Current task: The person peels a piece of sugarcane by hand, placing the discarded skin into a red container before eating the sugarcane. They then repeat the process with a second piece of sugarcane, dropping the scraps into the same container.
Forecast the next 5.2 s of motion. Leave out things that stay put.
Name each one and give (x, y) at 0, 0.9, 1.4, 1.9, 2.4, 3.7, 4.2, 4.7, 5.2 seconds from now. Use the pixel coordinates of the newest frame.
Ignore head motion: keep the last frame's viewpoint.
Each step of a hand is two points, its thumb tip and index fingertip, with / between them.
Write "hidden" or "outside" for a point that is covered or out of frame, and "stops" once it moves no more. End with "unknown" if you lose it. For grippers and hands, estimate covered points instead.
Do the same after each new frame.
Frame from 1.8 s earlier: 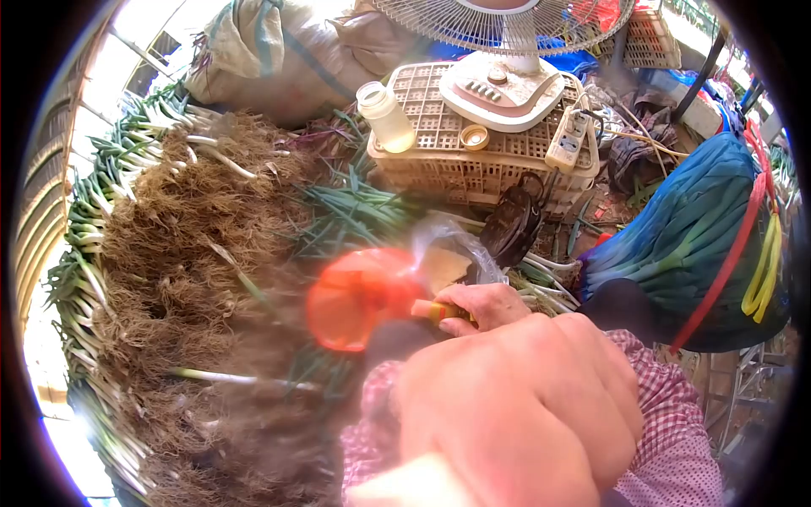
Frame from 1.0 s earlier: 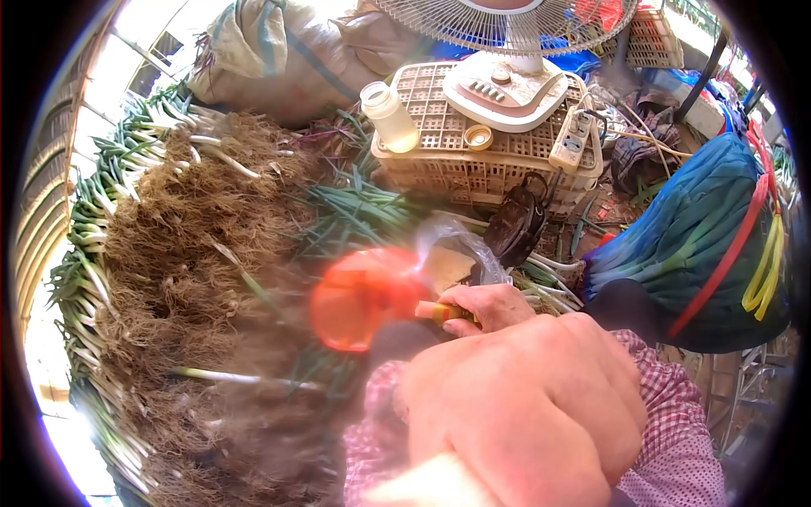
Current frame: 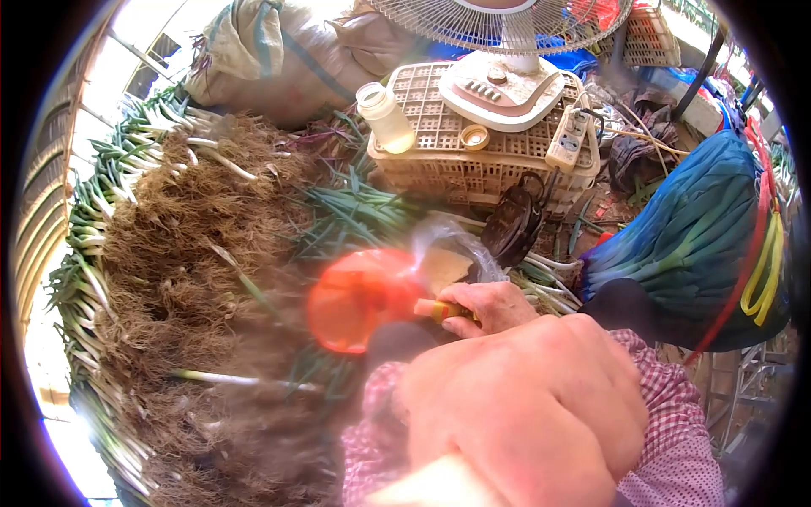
pale cream stick of food (peeled cane or rolled flatbread): (431, 487) (452, 485) (460, 485) (431, 486) (463, 484) (447, 491) (327, 425) (382, 247) (371, 241)
short pinkish stick of food with yellow peel: (441, 309) (444, 311) (444, 312) (444, 313) (444, 312) (448, 303) (554, 224) (500, 243) (461, 437)
left hand: outside outside outside outside outside outside outside/(439, 500) (290, 280)/(350, 262) (284, 217)/(332, 210)
right hand: (450, 327)/(444, 302) (454, 327)/(446, 303) (454, 328)/(446, 304) (451, 328)/(445, 309) (455, 329)/(448, 307) (456, 317)/(451, 293) (557, 231)/(550, 180) (496, 262)/(488, 217) (458, 436)/(435, 396)

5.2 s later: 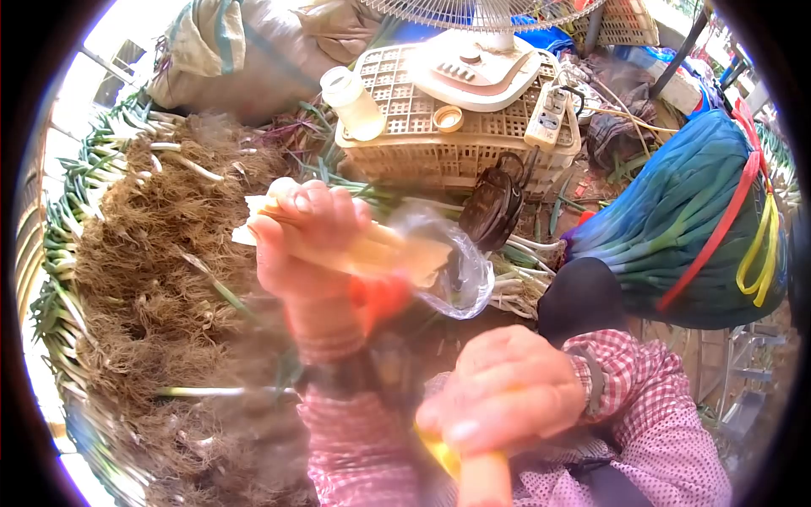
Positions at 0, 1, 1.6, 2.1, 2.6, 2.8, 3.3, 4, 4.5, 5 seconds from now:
pale cream stick of food (peeled cane or rolled flatbread): (342, 243) (420, 218) (419, 234) (425, 220) (427, 227) (441, 232) (465, 240) (443, 234) (388, 248) (346, 303)
short pinkish stick of food with yellow peel: (471, 466) (513, 194) (517, 188) (500, 190) (475, 188) (480, 189) (485, 189) (471, 185) (398, 208) (348, 263)
left hand: (240, 224)/(295, 210) (402, 196)/(426, 195) (334, 180)/(379, 184) (472, 201)/(461, 187) (455, 198)/(454, 193) (468, 202)/(458, 195) (480, 215)/(474, 204) (463, 214)/(450, 198) (405, 246)/(378, 237) (351, 299)/(333, 288)
right hand: (465, 461)/(437, 428) (496, 230)/(495, 177) (506, 202)/(501, 171) (484, 212)/(487, 175) (475, 211)/(464, 187) (481, 206)/(467, 186) (492, 199)/(480, 189) (476, 201)/(463, 185) (410, 230)/(399, 214) (372, 281)/(360, 266)

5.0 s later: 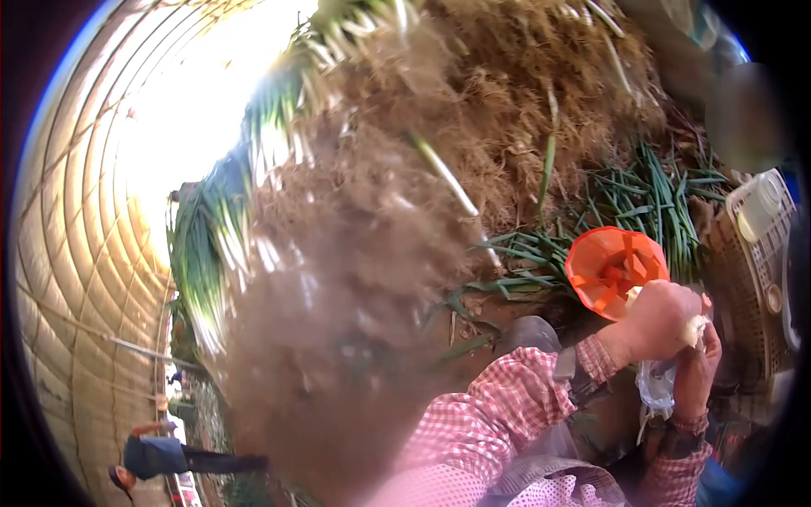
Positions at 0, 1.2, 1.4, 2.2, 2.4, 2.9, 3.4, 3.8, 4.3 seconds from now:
pale cream stick of food (peeled cane or rolled flatbread): (687, 327) (543, 368) (527, 370) (527, 339) (525, 336) (536, 342) (522, 360) (536, 363) (599, 361)
short pinkish stick of food with yellow peel: (705, 308) (574, 355) (555, 362) (560, 331) (561, 336) (562, 333) (553, 341) (583, 332) (636, 310)
left hand: (690, 330)/(695, 311) (557, 375)/(541, 367) (537, 374)/(523, 369) (535, 341)/(527, 338) (542, 343)/(527, 335) (548, 348)/(537, 342) (544, 360)/(540, 350) (573, 356)/(561, 348) (570, 332)/(611, 290)
right hand: (694, 331)/(692, 307) (567, 369)/(574, 339) (548, 372)/(552, 343) (574, 329)/(569, 314) (569, 339)/(566, 320) (563, 347)/(566, 324) (556, 352)/(554, 336) (587, 332)/(582, 317) (637, 320)/(630, 299)

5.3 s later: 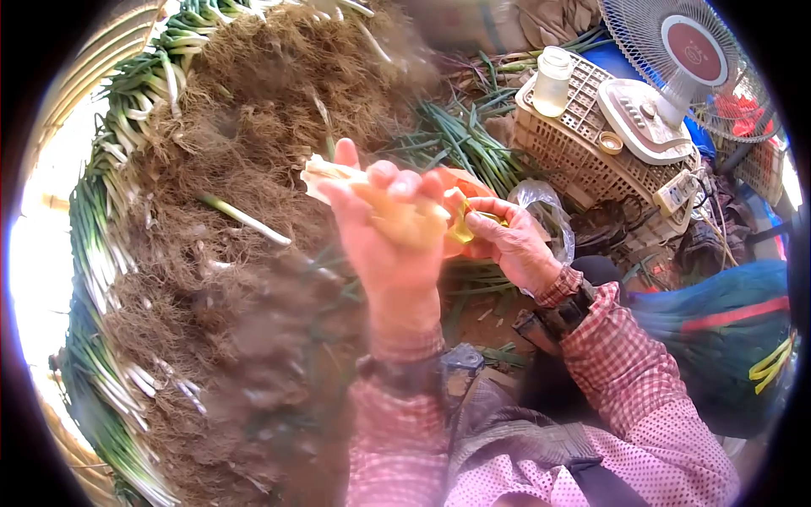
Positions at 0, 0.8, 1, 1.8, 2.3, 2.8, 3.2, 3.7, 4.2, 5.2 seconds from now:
pale cream stick of food (peeled cane or rolled flatbread): (378, 203) outside outside outside outside outside outside (387, 465) hidden hidden
short pinkish stick of food with yellow peel: (461, 215) (428, 225) (435, 238) (433, 237) (440, 239) (450, 243) (452, 249) (448, 254) stops
left hand: (320, 191)/(356, 145) outside outside unknown
right hand: (471, 214)/(461, 208) (439, 241)/(433, 229) (438, 242)/(435, 232) (447, 256)/(444, 245) (453, 250)/(450, 240) (454, 250)/(450, 242) (451, 255)/(451, 246) (446, 260)/(444, 249) (446, 261)/(444, 249) (449, 265)/(446, 256)

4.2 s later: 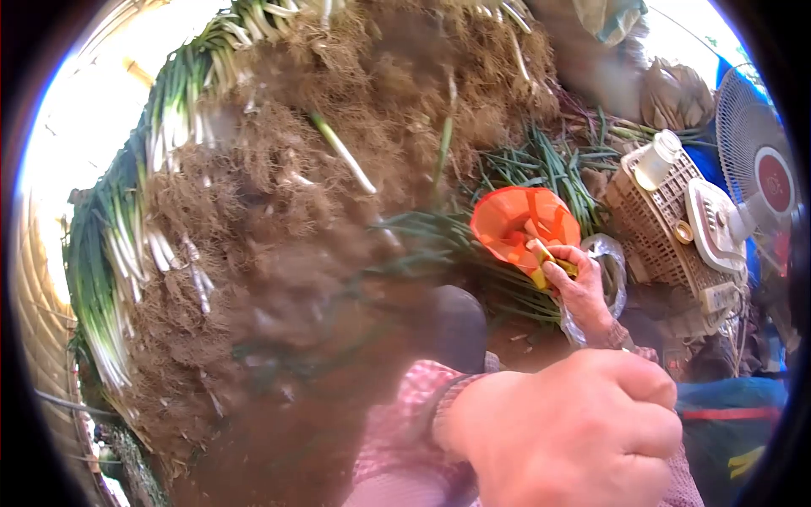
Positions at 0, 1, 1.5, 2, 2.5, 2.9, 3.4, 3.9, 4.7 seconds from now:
pale cream stick of food (peeled cane or rolled flatbread): hidden hidden hidden hidden (445, 457) (481, 456) hidden hidden hidden
short pinkish stick of food with yellow peel: (544, 257) (547, 262) (544, 264) (540, 265) (542, 268) (549, 273) (549, 275) (552, 272) (515, 266)
left hand: (646, 473)/(611, 474) outside/(570, 496) outside (614, 462)/(632, 463) outside outside outside (651, 446)/(580, 418) outside/(624, 488)
right hand: (544, 263)/(543, 254) (546, 267)/(544, 259) (546, 268)/(544, 260) (540, 270)/(540, 261) (544, 271)/(543, 262) (544, 274)/(547, 264) (545, 277)/(548, 265) (548, 275)/(551, 264) (511, 273)/(513, 259)

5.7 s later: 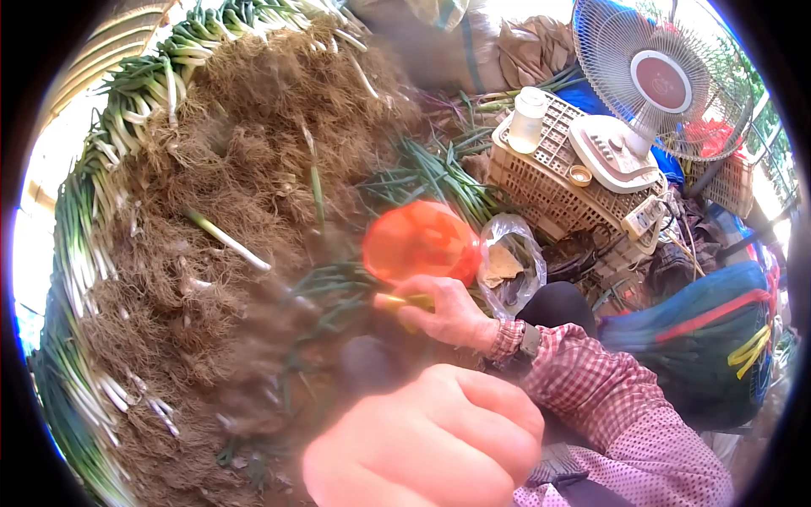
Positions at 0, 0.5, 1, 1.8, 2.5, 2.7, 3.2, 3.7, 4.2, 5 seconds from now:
short pinkish stick of food with yellow peel: (402, 303) (407, 296) (404, 300) (407, 302) (413, 301) (415, 301) (428, 299) stops
left hand: outside outside outside outside outside/(528, 495) outside/(471, 466) (562, 461)/(516, 473) outside/(559, 469) outside/(558, 473) (553, 479)/(568, 433)
right hand: (401, 312)/(399, 296) (405, 306)/(403, 290) (401, 310)/(400, 296) (403, 308)/(404, 295) (410, 309)/(410, 297) (412, 310)/(413, 297) (426, 308)/(426, 294) stops

